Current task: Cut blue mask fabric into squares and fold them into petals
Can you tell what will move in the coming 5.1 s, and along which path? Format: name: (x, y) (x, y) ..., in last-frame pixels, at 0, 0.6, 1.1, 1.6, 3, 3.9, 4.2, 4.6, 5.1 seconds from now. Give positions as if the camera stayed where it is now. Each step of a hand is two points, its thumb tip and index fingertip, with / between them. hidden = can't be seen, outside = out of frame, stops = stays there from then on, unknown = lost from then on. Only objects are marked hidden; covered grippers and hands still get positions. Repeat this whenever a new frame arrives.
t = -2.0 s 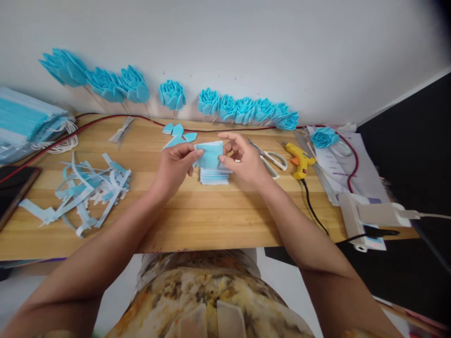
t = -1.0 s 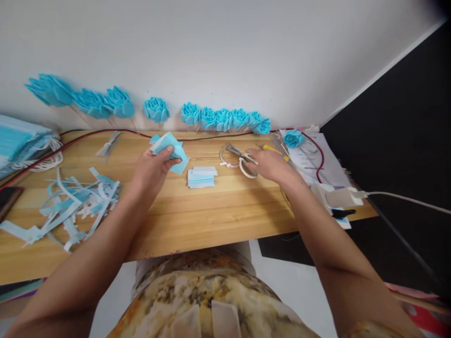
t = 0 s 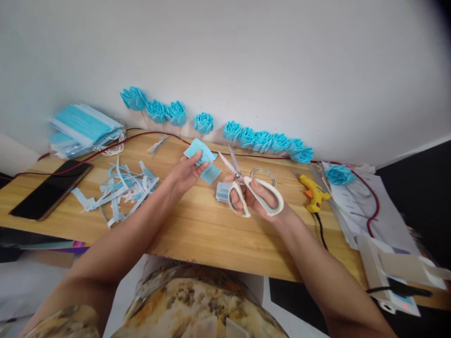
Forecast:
blue and white mask fabric piece: (199, 153) (203, 154) (212, 159) (213, 160) stops
left hand: (204, 149)/(202, 150) (206, 151)/(206, 150) (217, 159)/(216, 154) (216, 160)/(214, 157) (218, 161)/(217, 159) (220, 161)/(219, 153) (219, 161)/(219, 155) (218, 158)/(217, 155) (223, 164)/(222, 158)

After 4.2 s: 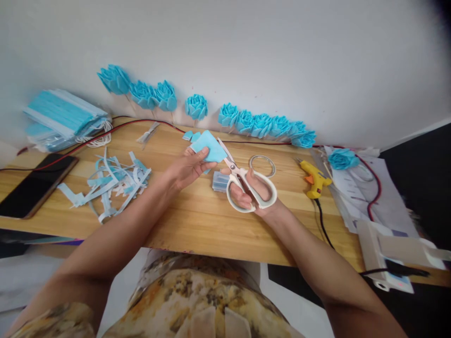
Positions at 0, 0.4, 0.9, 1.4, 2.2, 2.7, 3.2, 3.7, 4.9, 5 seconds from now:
white-handled scissors: (243, 178) (242, 178) (240, 178) (241, 177) (242, 178) (240, 178) (242, 176) (242, 177) (284, 159) (279, 167)
blue and white mask fabric piece: (209, 146) (209, 145) (210, 149) (214, 152) (213, 152) (214, 155) stops
left hand: (213, 148)/(213, 142) (212, 145)/(211, 142) (217, 151)/(217, 145) (220, 154)/(218, 150) (219, 155)/(219, 149) (221, 154)/(222, 153) (223, 157)/(223, 157) (224, 157)/(223, 156) (222, 156)/(218, 155) (222, 156)/(219, 157)
right hand: (249, 169)/(224, 178) (250, 168)/(224, 175) (249, 169)/(221, 171) (249, 169)/(223, 161) (246, 171)/(225, 155) (248, 171)/(222, 161) (250, 170)/(226, 159) (248, 168)/(226, 158) (271, 162)/(276, 137) (275, 167)/(277, 147)

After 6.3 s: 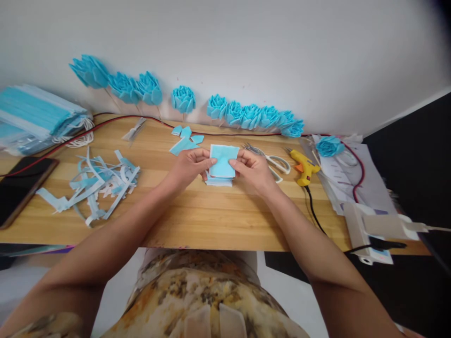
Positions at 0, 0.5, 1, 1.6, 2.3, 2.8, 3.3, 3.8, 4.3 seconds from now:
blue and white mask fabric piece: (223, 161) (224, 165) (224, 170) (222, 170) (221, 168) (221, 165) (225, 160) (220, 166) (225, 169)
left hand: (225, 161)/(214, 165) (214, 157)/(216, 160) (223, 166)/(223, 159) (219, 161)/(215, 169) (216, 158)/(213, 166) (216, 156)/(213, 161) (217, 156)/(219, 146) (216, 158)/(216, 162) (221, 163)/(217, 169)
right hand: (228, 161)/(229, 161) (235, 162)/(229, 164) (229, 163)/(224, 158) (229, 166)/(228, 169) (228, 165)/(227, 163) (226, 168)/(238, 174) (231, 162)/(237, 171) (233, 164)/(229, 145) (231, 161)/(231, 167)

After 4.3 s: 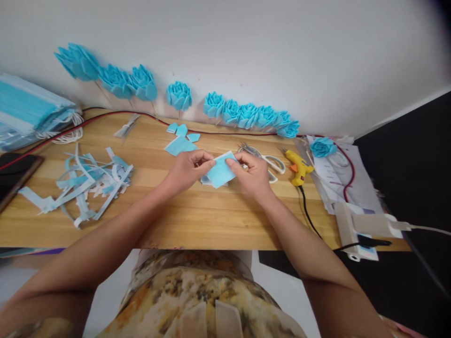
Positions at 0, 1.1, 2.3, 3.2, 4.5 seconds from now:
blue and white mask fabric piece: (221, 169) (222, 163) (217, 155) (220, 163) (222, 169)
left hand: (217, 163)/(213, 168) (216, 152)/(208, 171) (218, 159)/(218, 159) (218, 164)/(216, 143) (218, 168)/(221, 146)
right hand: (227, 160)/(227, 166) (230, 155)/(234, 167) (218, 172)/(215, 161) (226, 159)/(230, 165) (224, 162)/(225, 168)

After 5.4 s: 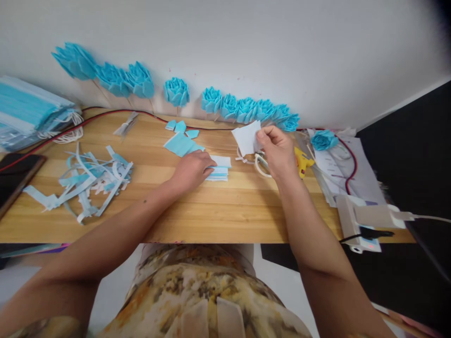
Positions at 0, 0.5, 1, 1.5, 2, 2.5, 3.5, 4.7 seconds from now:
blue and white mask fabric piece: (247, 138) (243, 141) (237, 149) (214, 169) (213, 169) (213, 167) hidden hidden
stack of mask fabric squares: (218, 169) (218, 169) (218, 169) (218, 169) (218, 169) (218, 169) (208, 165) (208, 166)
left hand: (212, 167)/(215, 170) (210, 163)/(211, 171) (210, 178)/(210, 180) (210, 197)/(212, 183) (215, 192)/(217, 188) (215, 198)/(214, 193) (206, 171)/(206, 150) (210, 170)/(207, 161)
right hand: (258, 130)/(258, 139) (252, 134)/(254, 140) (242, 141)/(245, 146) (213, 165)/(213, 168) (212, 164)/(212, 167) (213, 170)/(209, 161) (209, 172)/(211, 160) (216, 162)/(216, 162)

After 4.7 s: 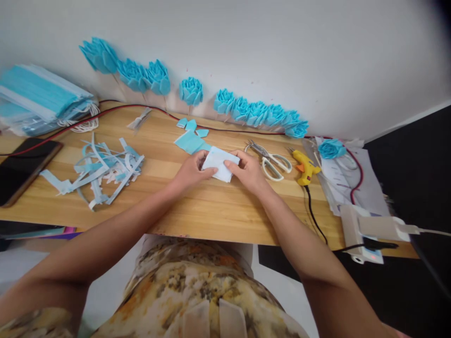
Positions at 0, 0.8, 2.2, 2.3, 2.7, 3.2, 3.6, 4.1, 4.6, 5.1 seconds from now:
stack of mask fabric squares: (220, 163) (219, 160) (218, 165) (220, 164) (219, 165) (216, 170) (217, 175) (217, 179) (218, 170) (224, 173)
left hand: (219, 168)/(216, 159) (214, 166)/(212, 157) (215, 161)/(213, 157) (216, 163)/(214, 160) (214, 167)/(203, 171) (214, 165)/(212, 167) (217, 170)/(214, 171) (219, 173)/(218, 173) (217, 166)/(218, 155) (223, 180)/(216, 147)
right hand: (225, 162)/(225, 161) (225, 165)/(224, 152) (222, 165)/(225, 164) (223, 164)/(226, 161) (221, 170)/(222, 164) (226, 162)/(227, 150) (225, 163)/(224, 165) (219, 171)/(217, 152) (221, 168)/(218, 161) (226, 166)/(228, 169)

